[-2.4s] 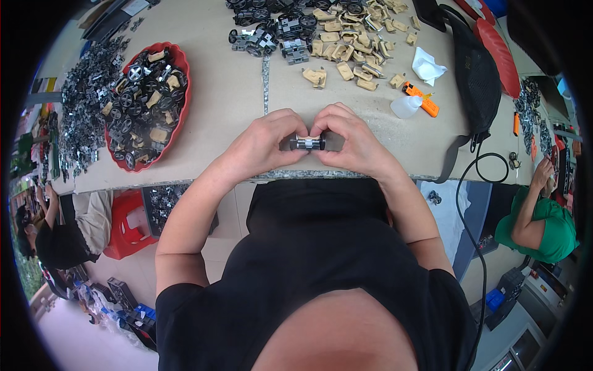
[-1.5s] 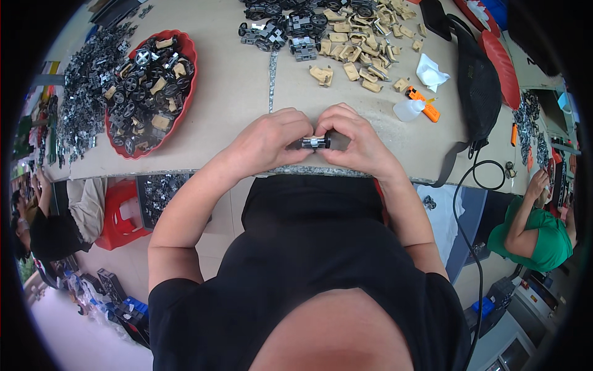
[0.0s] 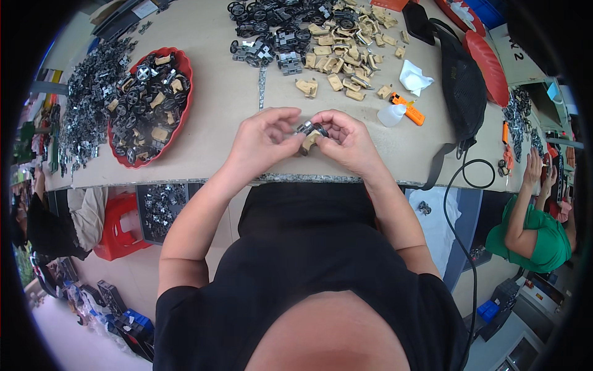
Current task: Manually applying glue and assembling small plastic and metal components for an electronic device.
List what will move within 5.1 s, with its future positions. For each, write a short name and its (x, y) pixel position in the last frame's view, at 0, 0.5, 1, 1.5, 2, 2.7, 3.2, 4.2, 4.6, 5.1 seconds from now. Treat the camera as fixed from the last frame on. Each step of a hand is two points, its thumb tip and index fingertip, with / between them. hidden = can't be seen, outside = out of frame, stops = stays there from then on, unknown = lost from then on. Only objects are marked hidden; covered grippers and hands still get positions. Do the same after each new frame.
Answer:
black wheeled assembly with tan cover: (311, 135) (312, 133) (299, 143) (302, 141) (262, 102) hidden hidden hidden hidden hidden
small tan plastic cover: (303, 86) (303, 86) (303, 86) (303, 86) (303, 86) (303, 86) (305, 85) (307, 113) stops
white glue bottle with yellow nozzle: (391, 115) (391, 115) (391, 115) (391, 115) (391, 115) (391, 115) (389, 111) (357, 118) (356, 119) (353, 121)
left hand: (300, 138)/(298, 114) (307, 143)/(305, 132) (292, 128)/(302, 128) (288, 150)/(293, 133) (258, 119)/(252, 103) (229, 85)/(237, 69) (294, 95)/(307, 86) (304, 120)/(304, 105) stops
right hand: (317, 141)/(310, 122) (315, 142)/(311, 124) (309, 153)/(301, 131) (309, 150)/(308, 134) (311, 142)/(310, 112) (399, 128)/(408, 124) (384, 117)/(399, 104) (356, 117)/(360, 106) (350, 120)/(357, 109) (346, 122)/(354, 111)

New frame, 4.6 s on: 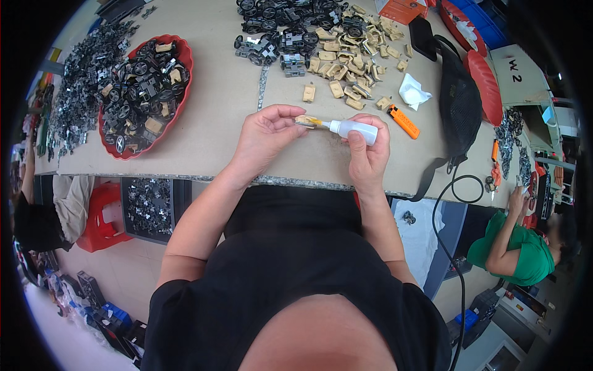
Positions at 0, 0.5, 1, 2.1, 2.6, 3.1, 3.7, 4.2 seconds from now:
small tan plastic cover: (306, 122) (306, 122) (305, 121) (321, 126) (341, 143) (344, 139) (329, 117) (325, 132)
black wheeled chassis: (293, 65) (293, 65) (293, 65) (293, 65) (293, 65) (298, 66) (307, 123) (305, 139)
white glue bottle with yellow nozzle: (355, 131) (352, 133) (354, 133) (387, 124) stops
left hand: (303, 129)/(304, 113) (303, 129)/(304, 113) (302, 128)/(303, 112) (314, 132)/(317, 117) (329, 147)/(339, 128) (288, 69)/(275, 66) (297, 134)/(292, 125) (298, 148)/(303, 119)
right hand: (350, 132)/(356, 121) (345, 133)/(354, 123) (346, 134)/(356, 124) (377, 125)/(391, 116) (352, 152)/(335, 130) (356, 148)/(337, 129) (349, 118)/(321, 110) (338, 134)/(316, 126)

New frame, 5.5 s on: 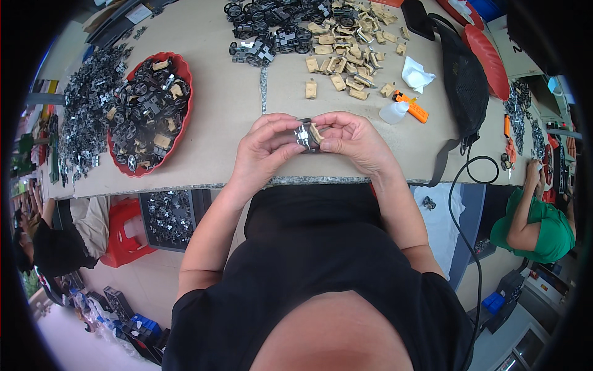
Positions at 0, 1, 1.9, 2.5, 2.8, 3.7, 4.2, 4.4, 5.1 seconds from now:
small tan plastic cover: (315, 134) (313, 136) (309, 135) (305, 135) (305, 140) (306, 148) (307, 147) (306, 145) (310, 129)
black wheeled chassis: (306, 135) (304, 137) (302, 137) (300, 137) (306, 144) (306, 153) (306, 152) (306, 150) (310, 139)
left hand: (298, 146)/(299, 123) (298, 146)/(298, 123) (298, 147)/(300, 124) (297, 148)/(295, 126) (299, 152)/(294, 136) (298, 159)/(298, 145) (299, 160)/(302, 145) (300, 157)/(300, 142) (293, 145)/(300, 137)
right hand: (319, 147)/(312, 122) (321, 150)/(316, 125) (320, 144)/(310, 126) (316, 145)/(306, 134) (308, 161)/(303, 139) (315, 163)/(313, 148) (315, 159)/(314, 145) (315, 156)/(312, 142) (316, 137)/(311, 114)

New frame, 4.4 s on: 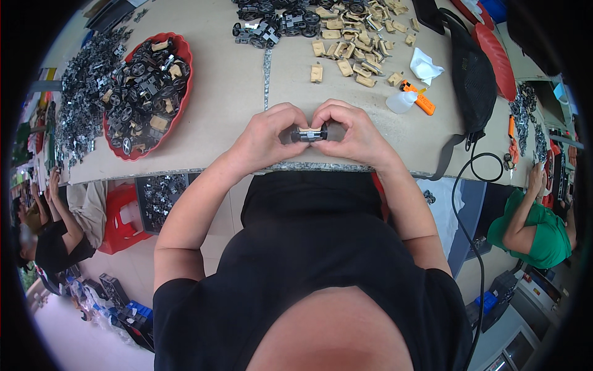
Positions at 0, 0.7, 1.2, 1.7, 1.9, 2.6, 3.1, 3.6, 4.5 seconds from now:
small tan plastic cover: (309, 131) (314, 114) (319, 122) (319, 122) (319, 124) (318, 117) (314, 118) (313, 130) (313, 129)
black wheeled chassis: (309, 135) (314, 124) (315, 114) (316, 114) (317, 117) (321, 125) (314, 124) (314, 135) (314, 134)
left hand: (302, 143)/(303, 127) (296, 130)/(303, 121) (310, 130)/(308, 107) (311, 126)/(308, 113) (313, 126)/(309, 113) (303, 130)/(312, 109) (307, 138)/(305, 117) (304, 145)/(304, 126) (305, 143)/(303, 126)
right hand: (319, 142)/(316, 128) (320, 122)/(315, 99) (324, 121)/(319, 98) (321, 126)/(318, 93) (321, 126)/(319, 90) (320, 105)/(315, 95) (317, 138)/(316, 115) (315, 146)/(319, 126) (313, 147)/(320, 126)

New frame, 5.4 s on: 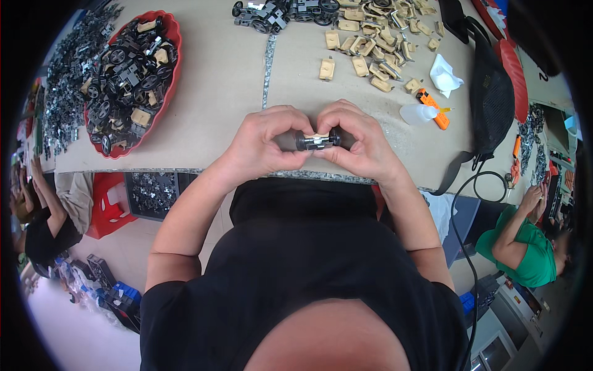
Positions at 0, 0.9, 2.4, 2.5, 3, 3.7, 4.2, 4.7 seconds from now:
small tan plastic cover: (317, 137) (323, 111) (311, 105) (311, 106) (316, 114) (321, 125) (312, 106) (323, 109)
black wheeled chassis: (318, 142) (318, 114) (309, 96) (309, 97) (318, 108) (323, 118) (309, 99) (317, 108)
left hand: (308, 149)/(307, 132) (302, 120)/(302, 92) (312, 113)/(315, 83) (312, 114)/(316, 84) (308, 120)/(322, 94) (317, 130)/(330, 102) (308, 114)/(307, 89) (306, 118)/(312, 90)
right hand: (316, 154)/(324, 134) (314, 136)/(328, 111) (316, 113)/(316, 92) (316, 114)/(316, 93) (320, 120)/(323, 95) (325, 127)/(327, 102) (322, 110)/(325, 83) (330, 102)/(325, 89)

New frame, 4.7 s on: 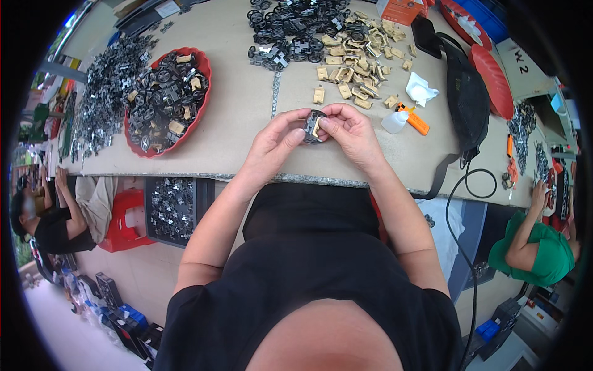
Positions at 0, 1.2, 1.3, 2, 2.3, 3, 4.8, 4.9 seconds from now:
black wheeled chassis: (312, 127) (306, 133) (309, 131) (163, 112) hidden hidden hidden hidden
white glue bottle with yellow nozzle: (395, 122) (395, 122) (395, 122) (395, 122) (395, 122) (389, 124) (369, 130) (370, 131)
small tan plastic cover: (319, 96) (319, 96) (319, 96) (319, 96) (319, 96) (316, 118) hidden (323, 125)
left hand: (303, 132)/(308, 113) (305, 143)/(305, 122) (309, 142)/(308, 121) (188, 114)/(173, 101) (319, 98)/(307, 85) (307, 116)/(311, 103) unknown
right hand: (322, 122)/(319, 113) (315, 134)/(310, 124) (319, 132)/(313, 123) (331, 127)/(330, 120) (408, 132)/(421, 126) (388, 126)/(388, 111) (361, 132)/(369, 121) (360, 132)/(370, 121)

